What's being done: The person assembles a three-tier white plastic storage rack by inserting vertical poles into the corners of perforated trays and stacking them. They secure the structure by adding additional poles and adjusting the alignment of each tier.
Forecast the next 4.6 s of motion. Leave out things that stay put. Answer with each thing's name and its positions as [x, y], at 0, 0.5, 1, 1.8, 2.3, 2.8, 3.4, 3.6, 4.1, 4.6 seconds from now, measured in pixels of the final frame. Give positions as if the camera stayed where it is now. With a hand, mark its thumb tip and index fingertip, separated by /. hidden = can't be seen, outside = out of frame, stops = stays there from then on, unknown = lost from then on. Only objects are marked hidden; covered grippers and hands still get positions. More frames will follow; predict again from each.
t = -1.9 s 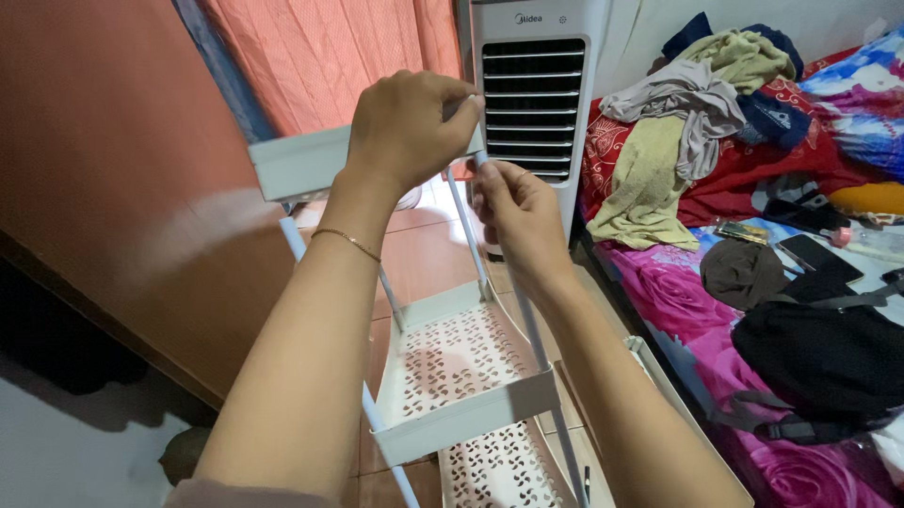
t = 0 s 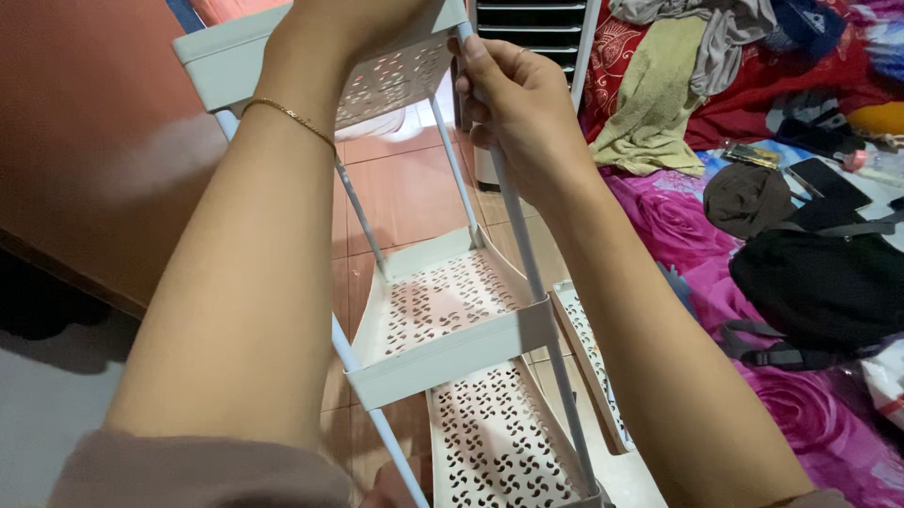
three-tier white plastic storage rack: [441, 289] [445, 284] [444, 290] [439, 249] [427, 219] [424, 224] [479, 275] [480, 272] stops
right hand: [470, 41]/[446, 59] [452, 21]/[438, 51] [447, 34]/[436, 65] [509, 37]/[505, 50] [562, 107]/[535, 126] [368, 244]/[363, 233] [358, 112]/[360, 151] [357, 111]/[362, 156] [363, 114]/[368, 88] [379, 99]/[380, 80]

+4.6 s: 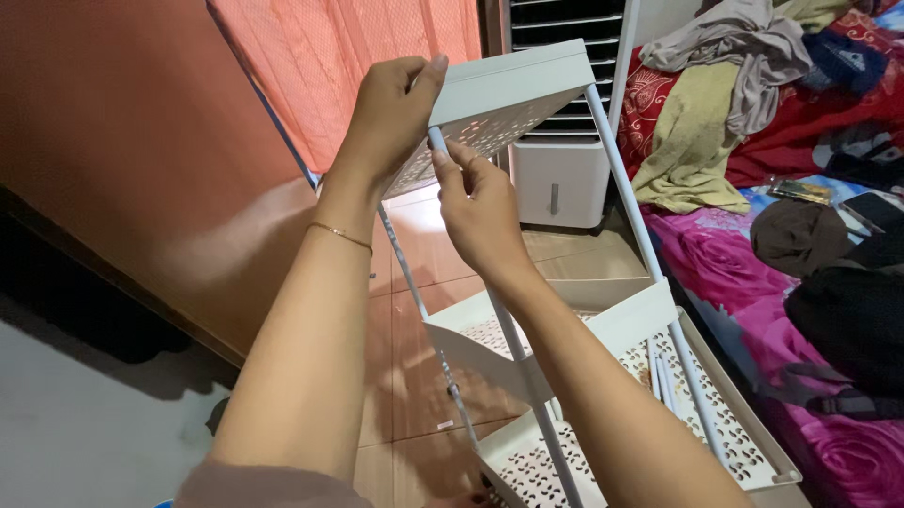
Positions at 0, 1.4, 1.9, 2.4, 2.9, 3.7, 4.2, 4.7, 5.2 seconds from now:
three-tier white plastic storage rack: [525, 296] [481, 270] [462, 275] [471, 304] [479, 295] [475, 299] [481, 270] [489, 266] [493, 267]
left hand: [443, 59]/[430, 107] [424, 220]/[389, 178] [505, 220]/[489, 248] [566, 112]/[517, 143] [529, 15]/[500, 63] [527, 28]/[503, 68] [546, 124]/[545, 108] [457, 230]/[442, 221] [466, 150]/[453, 155]
right hand: [439, 155]/[438, 140] [644, 177]/[614, 209] [526, 247]/[529, 230] [564, 192]/[550, 221] [522, 121]/[507, 143] [519, 112]/[521, 120] [573, 146]/[566, 161] [619, 200]/[620, 204] [446, 222]/[439, 238]

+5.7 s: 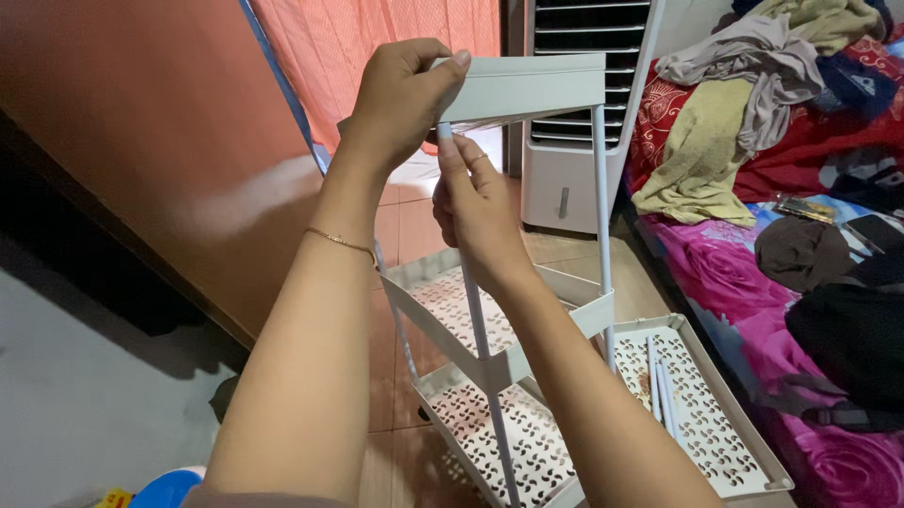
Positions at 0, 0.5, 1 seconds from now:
left hand: [463, 55]/[455, 89] [444, 61]/[441, 89] [483, 150]/[468, 149]
right hand: [444, 142]/[421, 142] [423, 140]/[417, 158] [466, 208]/[461, 203]

